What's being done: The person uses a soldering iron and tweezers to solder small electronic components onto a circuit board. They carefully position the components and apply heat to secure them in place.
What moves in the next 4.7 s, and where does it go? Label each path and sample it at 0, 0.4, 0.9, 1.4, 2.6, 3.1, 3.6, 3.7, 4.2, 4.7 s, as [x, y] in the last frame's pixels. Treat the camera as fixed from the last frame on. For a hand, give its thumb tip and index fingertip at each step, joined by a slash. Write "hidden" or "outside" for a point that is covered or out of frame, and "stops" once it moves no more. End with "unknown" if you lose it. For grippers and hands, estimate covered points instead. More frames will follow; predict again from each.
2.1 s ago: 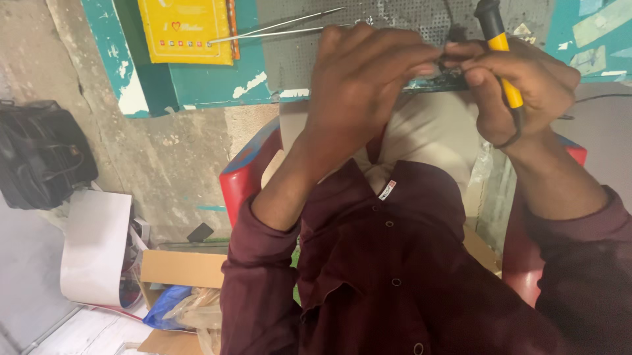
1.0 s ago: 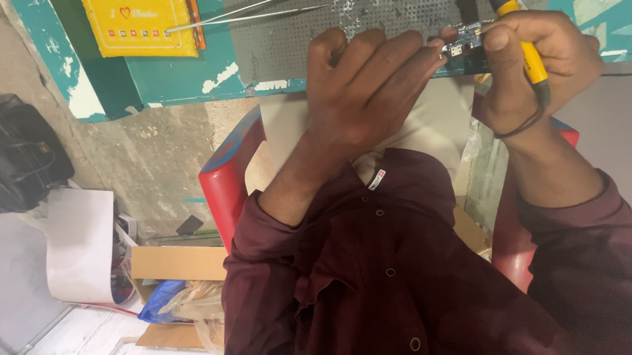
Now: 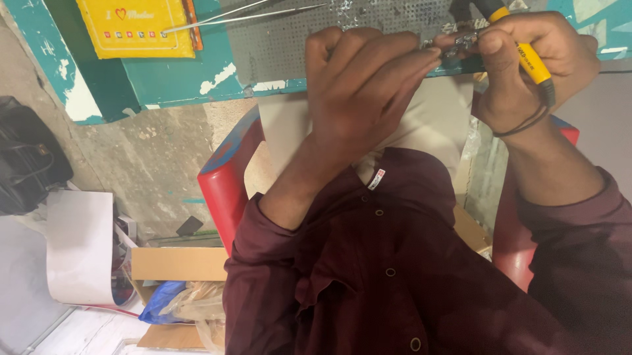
yellow and black soldering iron: [499, 15] [508, 12] [510, 8] [513, 11] [515, 14] [524, 2] [519, 6] [520, 7] [520, 7] [535, 24]
small circuit board: [458, 42] [469, 42] [459, 34] [455, 39] [474, 35] [484, 29] [489, 31] [490, 31] [489, 27] [488, 27]
metal tweezers: [233, 16] [242, 19] [378, 83] [422, 93] [434, 84] [436, 86] [434, 90] [434, 90] [435, 85] [435, 80]
left hand: [436, 65]/[429, 51] [298, 32]/[292, 8] [372, 104]/[361, 85] [418, 118]/[411, 104] [436, 106]/[429, 93] [438, 111]/[427, 93] [438, 117]/[422, 99] [438, 117]/[423, 99] [439, 113]/[424, 97] [440, 106]/[424, 94]
right hand: [491, 43]/[491, 34] [501, 50]/[501, 41] [496, 32]/[502, 31] [488, 43]/[482, 30] [505, 45]/[499, 35] [519, 37]/[523, 28] [522, 44]/[523, 29] [524, 42]/[524, 28] [521, 41]/[521, 26] [519, 41]/[517, 29]

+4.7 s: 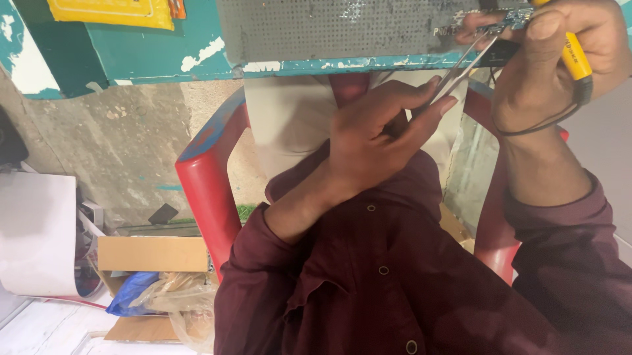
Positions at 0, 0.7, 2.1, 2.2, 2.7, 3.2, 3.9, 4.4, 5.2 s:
yellow and black soldering iron: [559, 25] [558, 27] [558, 9] [545, 13] [560, 26] [554, 6] [562, 10] stops
small circuit board: [507, 23] [504, 24] [508, 24] [493, 33] [511, 23] [510, 24] [513, 37] [520, 39] [521, 30]
metal tweezers: [449, 80] [456, 85] [459, 77] [464, 77] [459, 83] [464, 75] [462, 81] [468, 80] [471, 72]
left hand: [447, 107]/[431, 93] [449, 112]/[435, 94] [454, 103]/[441, 91] [455, 104]/[442, 88] [455, 110]/[438, 91] [456, 108]/[444, 92] [456, 113]/[440, 94] [463, 111]/[444, 92] [466, 102]/[452, 75]
right hand: [542, 42]/[535, 28] [540, 44]/[537, 30] [535, 54]/[536, 29] [533, 53]/[532, 31] [544, 38]/[542, 24] [540, 42]/[544, 16] [540, 63]/[545, 28] [557, 61]/[546, 35] [551, 51]/[550, 23]

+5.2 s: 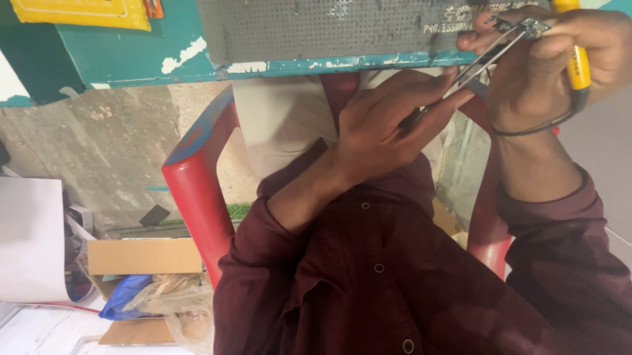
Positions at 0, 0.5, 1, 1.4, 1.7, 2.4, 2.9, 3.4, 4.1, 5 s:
yellow and black soldering iron: [566, 7] [558, 6] [582, 51] [577, 54] [571, 54] [545, 29] [536, 5] [606, 4] [565, 19] [522, 8]
small circuit board: [520, 27] [518, 28] [519, 18] [510, 17] [512, 15] [497, 31] [490, 24] outside outside outside
metal tweezers: [469, 74] [473, 70] [361, 39] outside outside stops
left hand: [463, 103]/[449, 76] [456, 90]/[459, 76] [374, 56]/[350, 34] outside [458, 57]/[483, 13] [470, 49]/[480, 19] [453, 45]/[461, 27] outside outside outside
right hand: [552, 50]/[551, 19] [557, 38]/[547, 22] [551, 38]/[536, 28] [551, 35]/[535, 28] [545, 31]/[534, 28] [526, 46]/[517, 34] [512, 48]/[512, 34] [623, 92]/outside [559, 24]/[546, 13] [521, 20]/outside

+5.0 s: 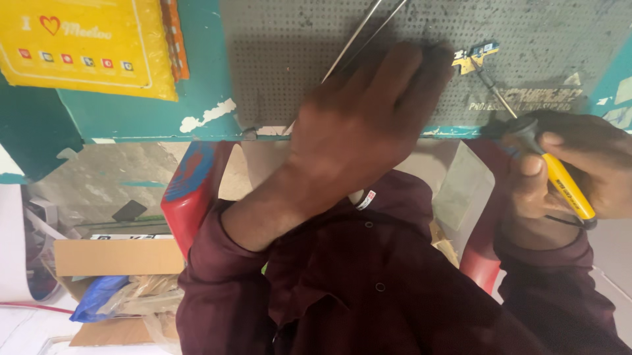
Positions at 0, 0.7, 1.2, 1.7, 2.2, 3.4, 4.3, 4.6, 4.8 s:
yellow and black soldering iron: [533, 143] [529, 143] [531, 140] [530, 136] [534, 139] [533, 141] [526, 139] [516, 140] [515, 141]
left hand: [423, 78]/[432, 50] [432, 75]/[431, 61] [437, 70]/[440, 57] [440, 67]/[439, 57] [439, 70]/[435, 56] [430, 73]/[430, 60] stops
right hand: [531, 154]/[551, 130] [525, 152]/[551, 127] [527, 151]/[550, 123] [526, 148]/[549, 123] [535, 155]/[560, 132] [532, 158]/[555, 129] [527, 149]/[546, 124] [512, 146]/[533, 129] [508, 146]/[531, 130]

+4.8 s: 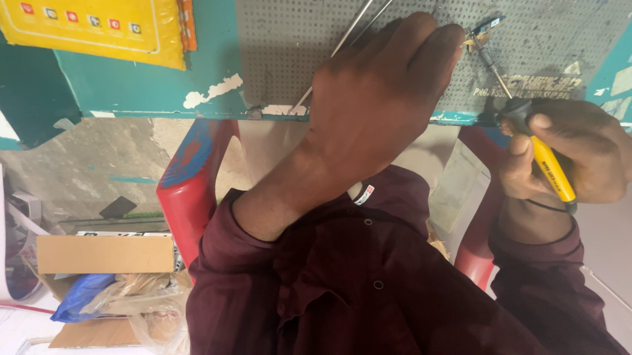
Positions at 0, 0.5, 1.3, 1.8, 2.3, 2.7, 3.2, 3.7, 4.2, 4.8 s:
right hand: [516, 127]/[538, 110] [507, 126]/[536, 117] [513, 133]/[546, 118] [517, 132]/[547, 119] [514, 133]/[545, 119] [521, 133]/[548, 116] [520, 135]/[547, 112] [519, 132]/[548, 113] [519, 129]/[544, 111] [508, 129]/[538, 116]

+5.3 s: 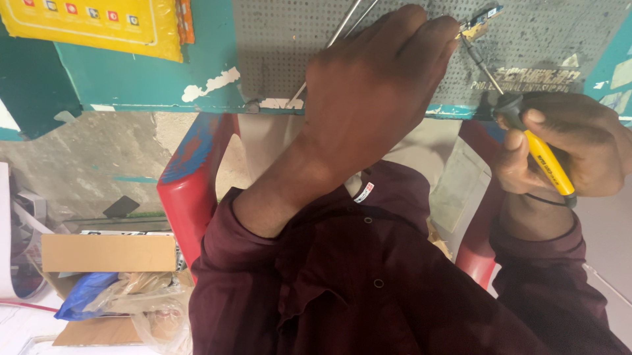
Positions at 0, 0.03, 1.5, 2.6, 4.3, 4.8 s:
yellow and black soldering iron: [515, 116] [515, 116] [521, 115] [513, 111] [611, 78] [628, 70]
small circuit board: [479, 21] [479, 21] [475, 24] [468, 29] [523, 139] [523, 139]
right hand: [505, 123]/[536, 108] [505, 124]/[535, 107] [514, 123]/[538, 102] [504, 115]/[536, 104] [628, 106]/[625, 79] outside/[628, 65]

